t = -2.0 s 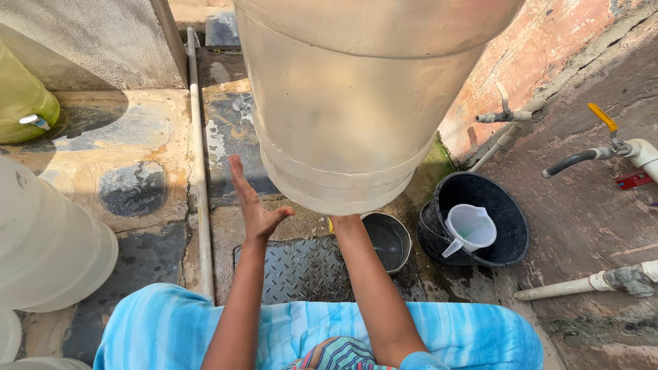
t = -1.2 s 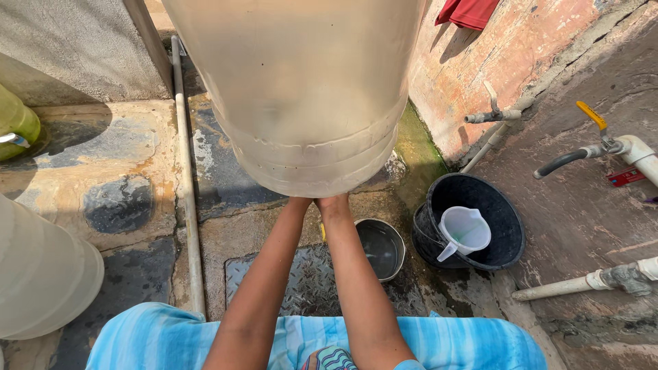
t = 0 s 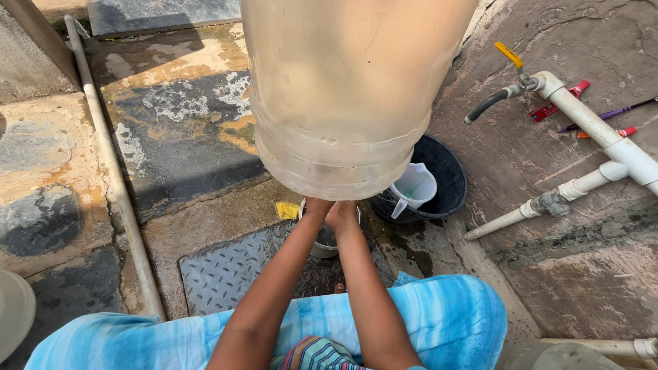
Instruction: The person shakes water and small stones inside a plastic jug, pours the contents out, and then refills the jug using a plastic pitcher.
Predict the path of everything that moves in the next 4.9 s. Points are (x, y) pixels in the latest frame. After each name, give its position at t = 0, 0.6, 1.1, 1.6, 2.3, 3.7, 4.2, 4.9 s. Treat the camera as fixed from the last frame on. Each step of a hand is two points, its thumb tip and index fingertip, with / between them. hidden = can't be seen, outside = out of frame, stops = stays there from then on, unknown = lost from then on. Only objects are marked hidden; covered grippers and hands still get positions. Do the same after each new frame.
large clear plastic water jug: (350, 92) (383, 97) (370, 61) (389, 83) (316, 97) (233, 183) stops
white plastic pitcher: (414, 186) (414, 186) (414, 186) (414, 186) (414, 186) (406, 188) (402, 169) (279, 65)
left hand: (356, 181)/(333, 159) (354, 181)/(340, 164) (368, 145)/(358, 134) (349, 166)/(342, 151) (365, 147)/(357, 137) (170, 147)/(242, 161) (228, 176)/(191, 169) (253, 161)/(234, 132)
right hand: (344, 173)/(337, 167) (349, 149)/(335, 139) (362, 139)/(349, 130) (364, 145)/(346, 134) (360, 160)/(340, 155) (391, 191)/(391, 194) (393, 171)/(401, 172) (300, 113)/(307, 108)

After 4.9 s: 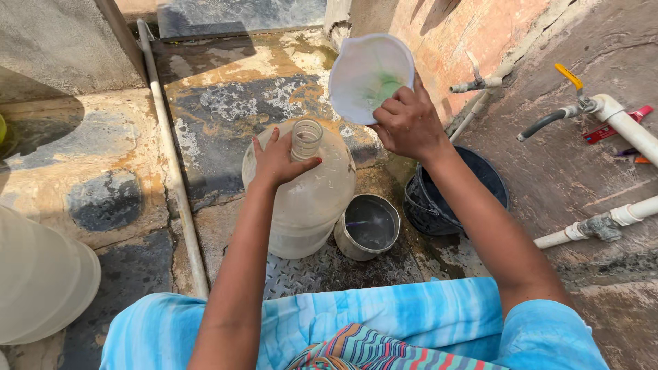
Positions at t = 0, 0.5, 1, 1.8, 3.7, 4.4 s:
large clear plastic water jug: (301, 190) (301, 190) (301, 190) (301, 190) (295, 120) (261, 201)
white plastic pitcher: (371, 79) (344, 73) (339, 75) (462, 200) stops
left hand: (318, 165)/(300, 136) (327, 164)/(293, 129) (324, 170)/(294, 136) (242, 190)/(244, 187) (224, 211)/(229, 193) (184, 155)/(155, 171)
right hand: (375, 124)/(384, 120) (360, 112)/(369, 117) (359, 118)/(367, 122) (318, 163)/(344, 125) (409, 23)/(397, 1) (386, 191)/(377, 214)

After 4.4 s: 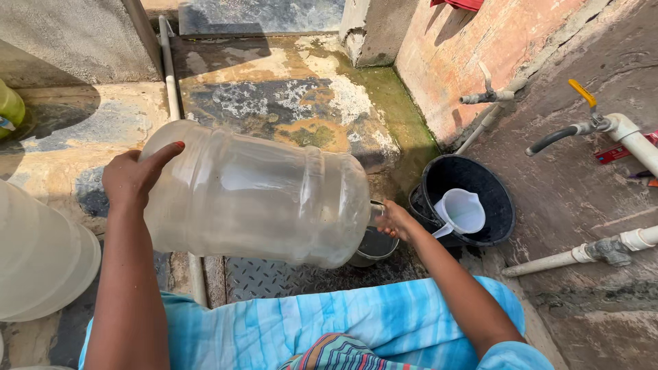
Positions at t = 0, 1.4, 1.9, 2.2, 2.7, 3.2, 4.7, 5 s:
large clear plastic water jug: (257, 197) (285, 126) (283, 128) (315, 105) (298, 174) (302, 138) (287, 97) (291, 172)
left hand: (181, 147)/(154, 161) (197, 150)/(156, 110) (156, 146)/(150, 124) (193, 166)/(164, 108) (210, 159)/(193, 158) (211, 154)/(184, 128) (147, 140)/(132, 113) (214, 149)/(192, 160)
right hand: (386, 196)/(377, 220) (429, 146)/(410, 147) (438, 147)/(423, 150) (475, 130)/(455, 123) (428, 160)/(416, 177) (452, 149)/(437, 152) (469, 131)/(449, 121) (423, 164)/(409, 179)

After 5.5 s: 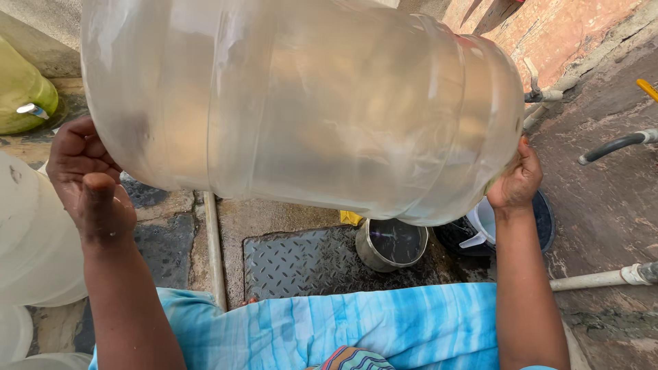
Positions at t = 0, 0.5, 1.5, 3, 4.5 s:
large clear plastic water jug: (303, 103) (315, 205) (317, 198) (310, 162) (360, 75)
left hand: (113, 178)/(115, 119) (245, 169)/(207, 180) (214, 144)/(215, 179) (209, 134)/(201, 151) (202, 16)/outside
right hand: (523, 144)/(504, 127) (442, 180)/(430, 199) (441, 182)/(426, 197) (454, 159)/(438, 171) (419, 167)/(420, 153)

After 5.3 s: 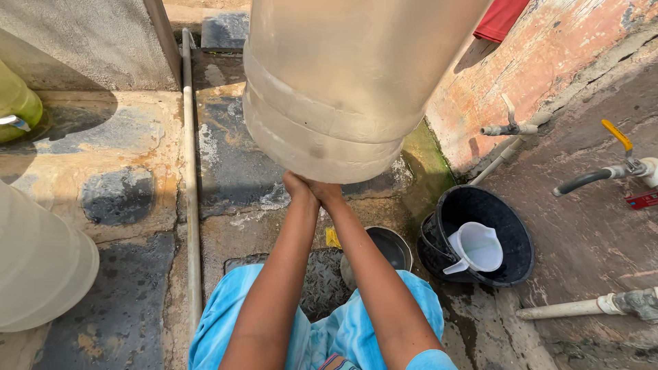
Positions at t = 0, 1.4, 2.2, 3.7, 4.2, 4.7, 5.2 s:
large clear plastic water jug: (350, 82) (372, 91) (349, 98) (294, 91) (297, 74) (328, 66) (309, 83)
left hand: (287, 161)/(298, 152) (295, 158)/(305, 152) (302, 154)/(311, 148) (312, 150)/(324, 147) (309, 153)/(316, 148) (311, 145)/(327, 141) (311, 146)/(322, 139)
right hand: (294, 170)/(306, 154) (301, 161)/(313, 151) (302, 155)/(317, 143) (315, 171)/(326, 159) (314, 159)/(327, 151) (322, 144)/(335, 130) (312, 157)/(325, 140)

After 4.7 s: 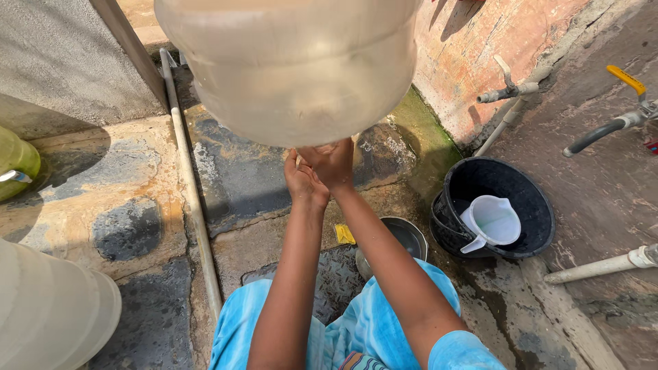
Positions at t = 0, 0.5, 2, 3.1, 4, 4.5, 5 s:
large clear plastic water jug: (293, 67) (278, 88) (311, 90) (379, 76) (400, 73) (196, 119) (356, 79)
left hand: (294, 151)/(311, 143) (294, 151)/(305, 142) (176, 150)/(199, 122) (143, 149)/(180, 115) (203, 158)/(236, 111) (111, 168)/(147, 129) (154, 133)/(193, 84)
right hand: (299, 151)/(311, 134) (293, 166)/(305, 145) (296, 190)/(302, 168) (320, 183)/(323, 164) (331, 165)/(341, 148) (302, 203)/(306, 169) (316, 175)/(323, 152)

